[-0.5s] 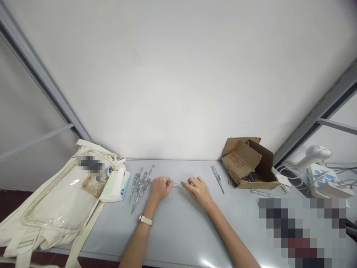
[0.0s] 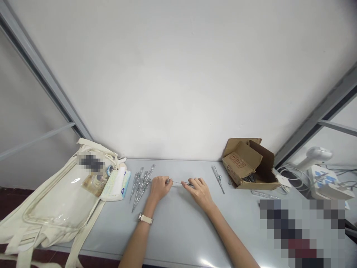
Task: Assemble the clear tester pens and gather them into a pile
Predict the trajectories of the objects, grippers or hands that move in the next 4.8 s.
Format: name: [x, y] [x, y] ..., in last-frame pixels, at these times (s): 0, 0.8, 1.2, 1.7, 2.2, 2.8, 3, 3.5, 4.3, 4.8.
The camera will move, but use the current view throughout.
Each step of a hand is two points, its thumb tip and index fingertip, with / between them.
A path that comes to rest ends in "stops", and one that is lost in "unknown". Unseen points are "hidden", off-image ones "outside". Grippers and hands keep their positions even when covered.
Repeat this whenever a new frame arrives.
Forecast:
clear tester pen: [167, 182] [169, 184] [170, 184] [169, 183] [170, 184] [170, 185] [170, 184] [171, 184] [174, 183] [179, 182]
clear tester screwdriver: [187, 184] [189, 186] [189, 186] [205, 177] [218, 179] [212, 178] [217, 178] [216, 178] [212, 182] [200, 187]
left hand: [171, 179]/[168, 187] [180, 189]/[179, 190] [182, 191]/[180, 190] [179, 184]/[183, 183] [179, 185]/[182, 185] [179, 186]/[183, 185] [179, 186]/[183, 185] [180, 186]/[185, 183] stops
right hand: [190, 184]/[181, 183] [182, 184]/[185, 194] [183, 186]/[186, 193] [201, 178]/[204, 183] [218, 181]/[218, 183] [215, 182]/[212, 182] [216, 182]/[216, 182] [217, 181]/[215, 183] [206, 179]/[202, 181] [194, 183]/[190, 184]

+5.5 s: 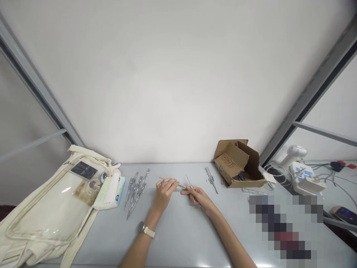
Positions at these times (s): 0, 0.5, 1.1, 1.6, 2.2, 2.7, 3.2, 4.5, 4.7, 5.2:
clear tester pen: [172, 183] [172, 182] [171, 182] [170, 180] [172, 181] [172, 180] [172, 181] [173, 181] [173, 182] [185, 186]
clear tester screwdriver: [192, 188] [196, 187] [211, 181] [192, 190] [201, 184] [201, 186] [214, 179] [209, 181] [210, 181] [215, 179]
left hand: [173, 186]/[180, 184] [170, 184]/[177, 180] [171, 183]/[177, 180] [168, 181]/[174, 177] [170, 182]/[174, 179] [170, 182]/[174, 179] [171, 183]/[175, 179] [171, 183]/[175, 180] [172, 183]/[175, 180] [186, 188]/[186, 181]
right hand: [188, 185]/[183, 192] [189, 186]/[188, 190] [206, 182]/[206, 179] [188, 195]/[189, 196] [201, 186]/[200, 182] [197, 189]/[197, 190] [212, 181]/[212, 181] [208, 183]/[209, 185] [209, 183]/[210, 185] [214, 179]/[214, 181]

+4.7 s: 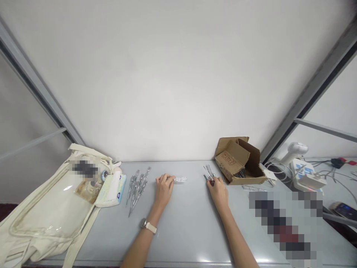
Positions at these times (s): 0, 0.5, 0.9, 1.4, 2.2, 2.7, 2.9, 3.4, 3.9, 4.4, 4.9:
clear tester pen: [174, 179] [187, 184] [203, 177] stops
clear tester screwdriver: [211, 179] [215, 177] [215, 178] [201, 181] [207, 179] [208, 179] [213, 176] [212, 177] [212, 178] [194, 180] [186, 184]
clear tester pen: hidden hidden hidden hidden hidden hidden hidden [143, 189] [156, 184] [160, 185] [161, 184]
left hand: [172, 181]/[176, 178] [187, 186]/[186, 179] [197, 187]/[197, 181] [167, 178]/[170, 178] [150, 178]/[149, 176] [149, 184]/[150, 179] [152, 184]/[150, 178] [147, 188]/[147, 185] [161, 184]/[164, 178] [166, 187]/[170, 181] [166, 187]/[171, 181]
right hand: [210, 181]/[211, 183] [214, 177]/[215, 179] [214, 177]/[213, 179] [202, 182]/[200, 181] [208, 182]/[205, 180] [208, 182]/[206, 178] [209, 178]/[216, 175] [209, 180]/[217, 178] [209, 180]/[215, 179] [195, 182]/[192, 178] [192, 185]/[186, 181]

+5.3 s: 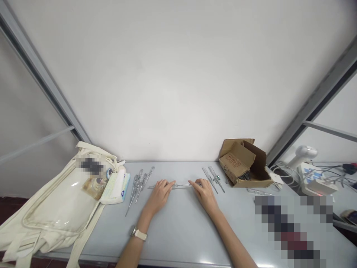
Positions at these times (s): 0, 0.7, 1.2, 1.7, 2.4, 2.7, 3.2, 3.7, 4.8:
clear tester screwdriver: [191, 185] [188, 188] [188, 189] [187, 189] [188, 191] [190, 190] [189, 191] [187, 192] [198, 182]
clear tester pen: [164, 185] [160, 188] [160, 191] [159, 191] [159, 192] [159, 192] [159, 191] [160, 192] [158, 188]
left hand: [170, 188]/[177, 181] [173, 190]/[173, 188] [174, 191]/[174, 188] [173, 191]/[172, 191] [173, 192]/[173, 192] [173, 192]/[173, 192] [173, 189]/[165, 197] [174, 190]/[167, 198] [165, 183]/[161, 192]
right hand: [197, 186]/[189, 181] [190, 190]/[184, 184] [191, 190]/[185, 186] [191, 191]/[183, 188] [189, 192]/[183, 191] [191, 192]/[183, 189] [189, 193]/[181, 190] [185, 196]/[178, 193] [198, 182]/[196, 184]

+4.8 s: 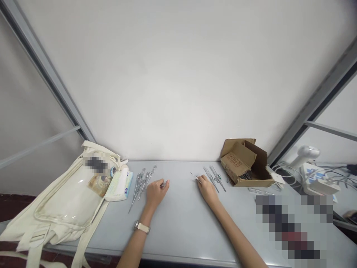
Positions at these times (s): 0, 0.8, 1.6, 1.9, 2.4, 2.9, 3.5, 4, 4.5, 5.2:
clear tester screwdriver: [200, 181] [205, 185] [194, 193] [194, 193] [208, 182] [209, 182] [212, 182] [194, 193] [198, 191] [198, 191]
clear tester pen: [160, 186] [161, 186] [171, 184] [172, 184] [169, 184] [170, 184] [169, 183] [172, 184] [178, 176] [177, 178]
left hand: [167, 181]/[163, 190] [169, 183]/[165, 191] [182, 187]/[180, 187] [181, 187]/[181, 187] [179, 183]/[179, 184] [179, 184]/[179, 184] [178, 185]/[180, 185] [180, 188]/[184, 185] [180, 180]/[176, 176] [173, 173]/[173, 177]
right hand: [199, 181]/[197, 182] [206, 183]/[204, 174] [184, 184]/[186, 193] [186, 182]/[187, 192] [205, 181]/[206, 184] [207, 181]/[207, 180] [209, 179]/[209, 180] [184, 183]/[183, 188] [190, 181]/[187, 190] [190, 182]/[187, 186]

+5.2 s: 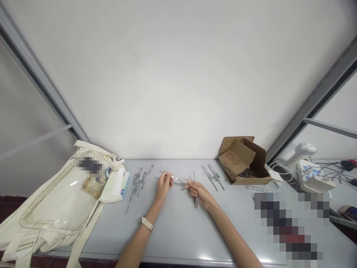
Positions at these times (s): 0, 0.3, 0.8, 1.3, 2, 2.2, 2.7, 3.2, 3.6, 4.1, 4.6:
clear tester screwdriver: [196, 191] [195, 190] [195, 191] [195, 182] [192, 186] [192, 186] [197, 184] [202, 183] [212, 177] stops
clear tester pen: [175, 178] [175, 179] [175, 178] [168, 176] [176, 179] [176, 179] [187, 180] [191, 178] [194, 178] [195, 179] [198, 182]
left hand: [171, 172]/[171, 177] [170, 172]/[171, 176] [173, 174]/[176, 176] [164, 171]/[168, 173] [178, 183]/[183, 181] [177, 182]/[183, 180] [187, 187]/[193, 184] [194, 187]/[200, 183] [192, 187]/[199, 181] stops
right hand: [188, 181]/[185, 185] [187, 182]/[185, 188] [187, 182]/[185, 187] [190, 179]/[188, 178] [192, 185]/[185, 178] [192, 185]/[185, 180] [199, 184]/[193, 181] [201, 182]/[196, 182] [210, 175]/[209, 172] [208, 176]/[206, 180] [210, 175]/[207, 177]

